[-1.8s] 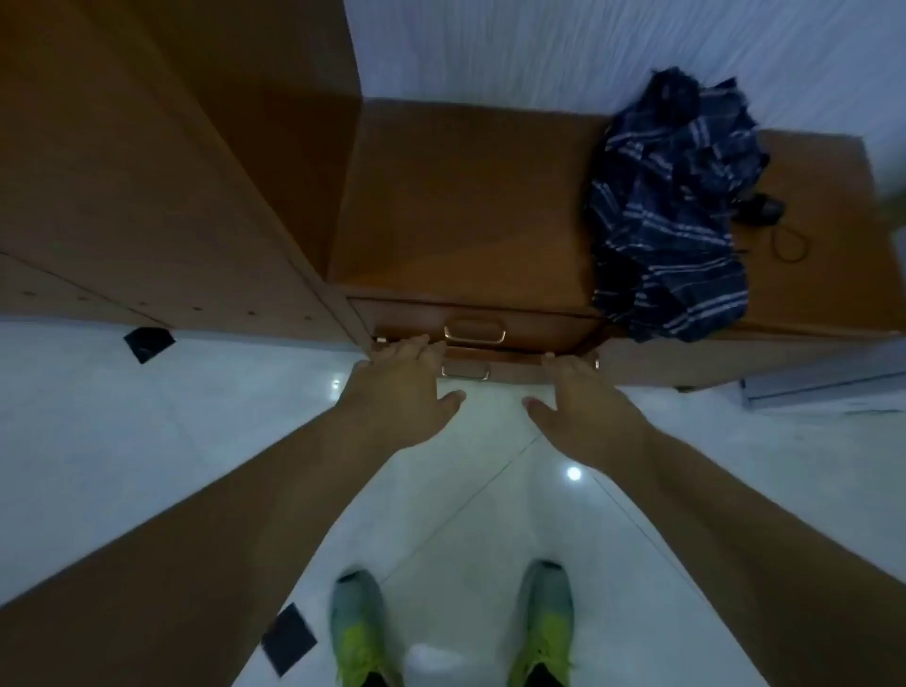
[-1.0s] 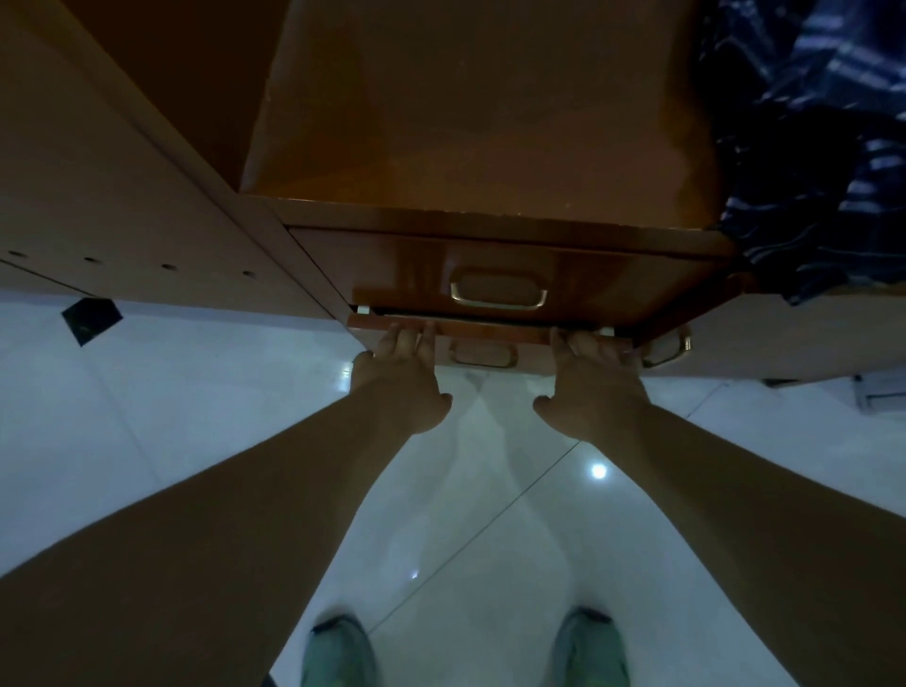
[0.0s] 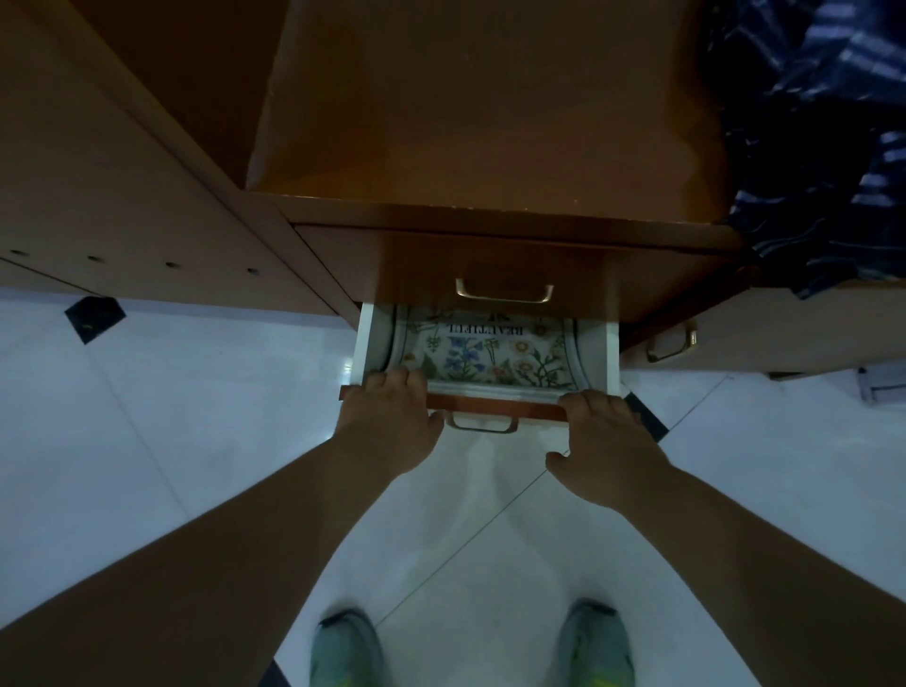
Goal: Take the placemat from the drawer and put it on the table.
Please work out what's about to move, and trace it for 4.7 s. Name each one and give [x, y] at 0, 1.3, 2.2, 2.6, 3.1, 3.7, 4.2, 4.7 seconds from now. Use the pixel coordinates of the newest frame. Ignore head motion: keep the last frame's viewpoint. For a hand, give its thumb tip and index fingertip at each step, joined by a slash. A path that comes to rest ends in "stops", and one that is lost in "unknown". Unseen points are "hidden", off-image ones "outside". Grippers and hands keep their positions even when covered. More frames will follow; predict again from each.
stack of white wildflower "BEAUTIFUL" placemats: [484, 347] [480, 349] [477, 391] [497, 431] hidden hidden hidden hidden
left hand: [443, 406]/[414, 375] [413, 350]/[417, 342] [381, 427]/[384, 423] [365, 423]/[383, 390] unknown
right hand: [547, 450]/[562, 395] [562, 392]/[556, 393] [582, 422]/[580, 395] [615, 462]/[596, 436] unknown

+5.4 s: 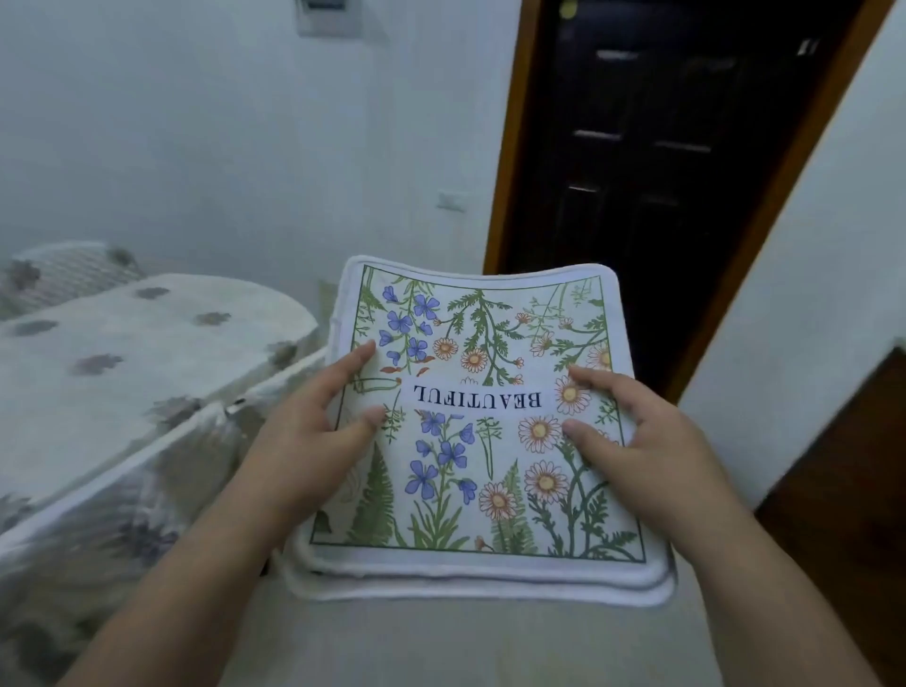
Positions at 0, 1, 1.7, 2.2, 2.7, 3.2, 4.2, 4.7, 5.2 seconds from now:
stack of white wildflower "BEAUTIFUL" placemats: [478, 418] [219, 280] [132, 287] [105, 308] [99, 353] stops
left hand: [382, 408]/[374, 336] [162, 285]/[138, 242] [73, 287]/[44, 252] [62, 317]/[32, 287] [106, 378]/[57, 379] [96, 384]/[64, 384] [82, 382]/[51, 386] [84, 385]/[63, 386] [88, 385]/[68, 384]
right hand: [567, 418]/[579, 363] [265, 247]/[254, 222] [176, 262]/[157, 244] [151, 284]/[130, 273] [161, 361]/[162, 348] [173, 361]/[166, 348] [159, 352]/[161, 339] stops

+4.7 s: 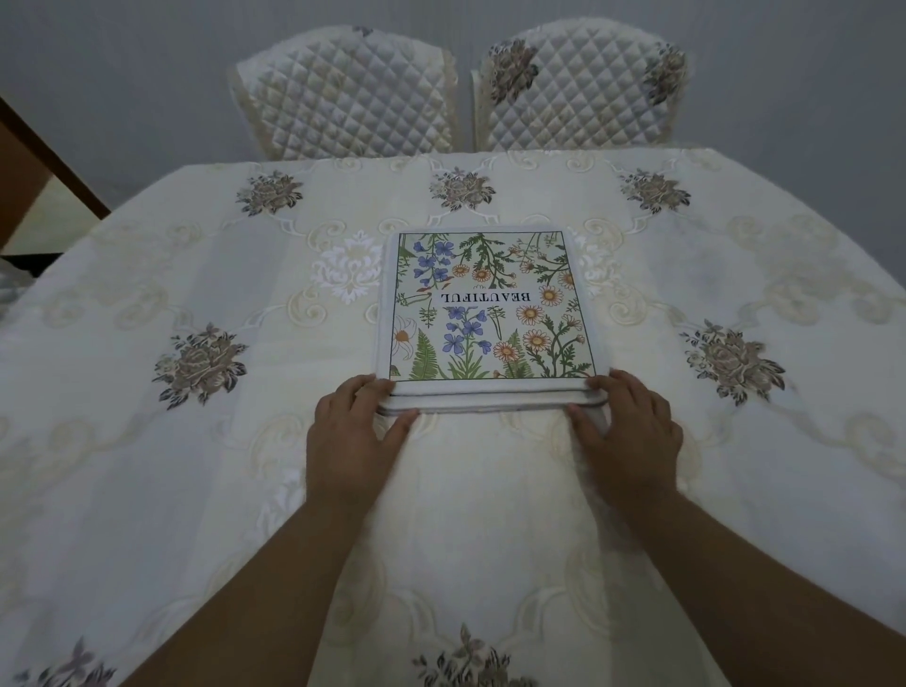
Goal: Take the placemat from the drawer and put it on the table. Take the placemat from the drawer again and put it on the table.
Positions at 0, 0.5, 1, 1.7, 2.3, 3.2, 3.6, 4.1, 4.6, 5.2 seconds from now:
left hand: [410, 412]/[388, 385] [415, 415]/[398, 381] [437, 420]/[425, 360] unknown
right hand: [573, 410]/[593, 385] [574, 411]/[585, 376] [624, 423]/[616, 373] unknown

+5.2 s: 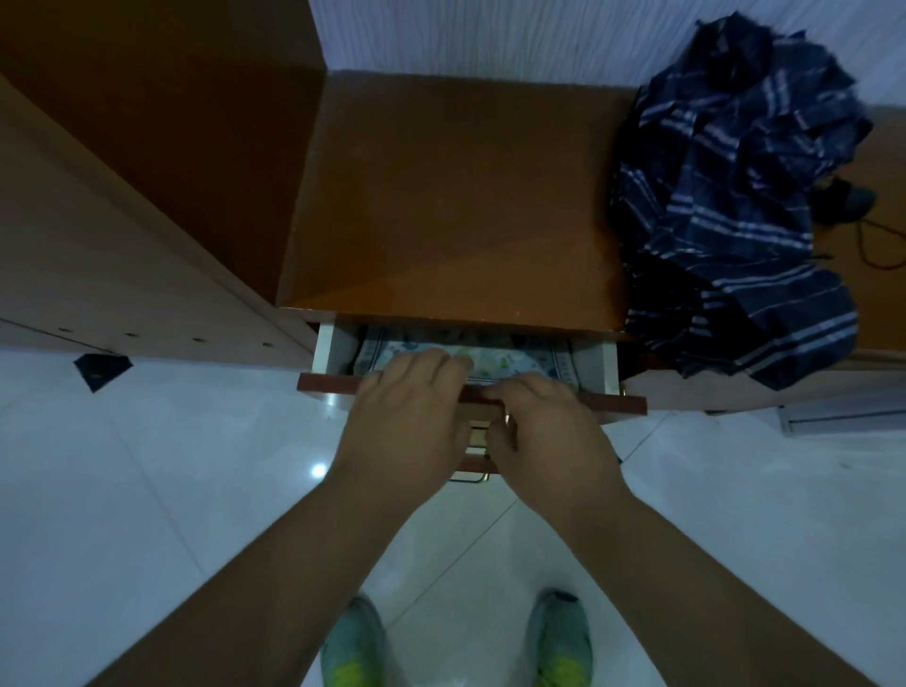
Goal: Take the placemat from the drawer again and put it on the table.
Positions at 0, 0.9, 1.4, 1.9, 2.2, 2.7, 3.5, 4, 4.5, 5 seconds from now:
wooden drawer with brass handle: [474, 382] [459, 470] [459, 470] [459, 470] [459, 470] [459, 470] [459, 470] [459, 470] hidden hidden
blue floral placemat: [467, 357] [464, 389] [465, 390] [459, 390] [473, 407] hidden hidden hidden hidden hidden
left hand: [457, 415]/[463, 375] [413, 432]/[394, 395] [391, 402]/[385, 393] [379, 389]/[386, 369] [367, 416]/[381, 365] unknown
right hand: [499, 422]/[486, 394] [504, 436]/[532, 409] [543, 430]/[541, 402] [545, 409]/[549, 398] [602, 412]/[587, 403] unknown

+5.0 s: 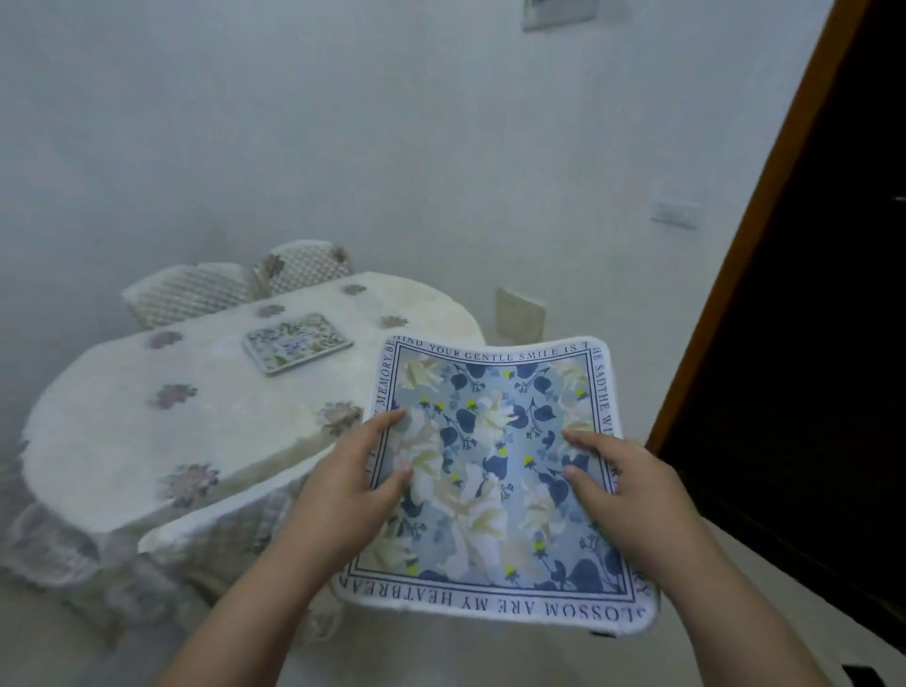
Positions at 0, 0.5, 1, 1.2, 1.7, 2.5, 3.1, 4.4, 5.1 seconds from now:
blue floral placemat: [495, 475] [395, 358] [311, 312] [300, 296] [293, 313] [297, 332] [295, 329] [248, 344] [176, 404]
left hand: [411, 466]/[403, 407] [334, 396]/[318, 348] [270, 342]/[259, 313] [260, 316]/[250, 294] [270, 323]/[244, 327] [283, 364]/[259, 366] [279, 356]/[265, 363] [194, 388]/[193, 368] [105, 463]/[124, 433]
right hand: [566, 467]/[563, 431] [441, 343]/[424, 323] [359, 302]/[347, 291] [343, 288]/[335, 284] [329, 311]/[335, 304] [338, 346]/[351, 333] [331, 337]/[345, 333] [303, 346]/[298, 329] [253, 403]/[240, 389]

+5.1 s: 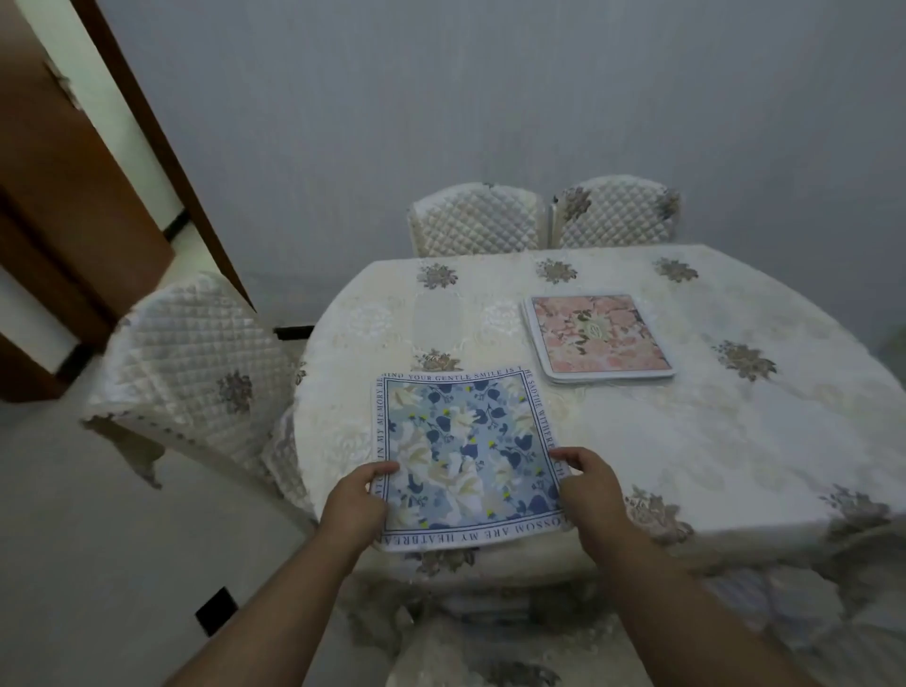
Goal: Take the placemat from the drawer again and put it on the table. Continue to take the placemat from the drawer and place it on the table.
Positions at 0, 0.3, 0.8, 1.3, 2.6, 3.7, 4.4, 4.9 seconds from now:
blue floral placemat: [464, 453] [485, 458] [510, 472] [512, 468] [507, 489] [493, 490] stops
pink floral placemat: [597, 334] [597, 334] [597, 334] [597, 334] [597, 334] [590, 341] [590, 372] [583, 402]
left hand: [370, 511]/[398, 470] [398, 495]/[418, 457] [428, 513]/[438, 470] [440, 508]/[441, 465] [485, 427]/[470, 402] [569, 354]/[566, 357] [587, 385]/[586, 361] [575, 409]/[582, 374]
right hand: [565, 497]/[551, 460] [575, 493]/[557, 464] [610, 499]/[588, 482] [587, 505]/[590, 476] [536, 412]/[546, 390] [643, 374]/[655, 375] [682, 365]/[685, 358] [687, 407]/[671, 392]

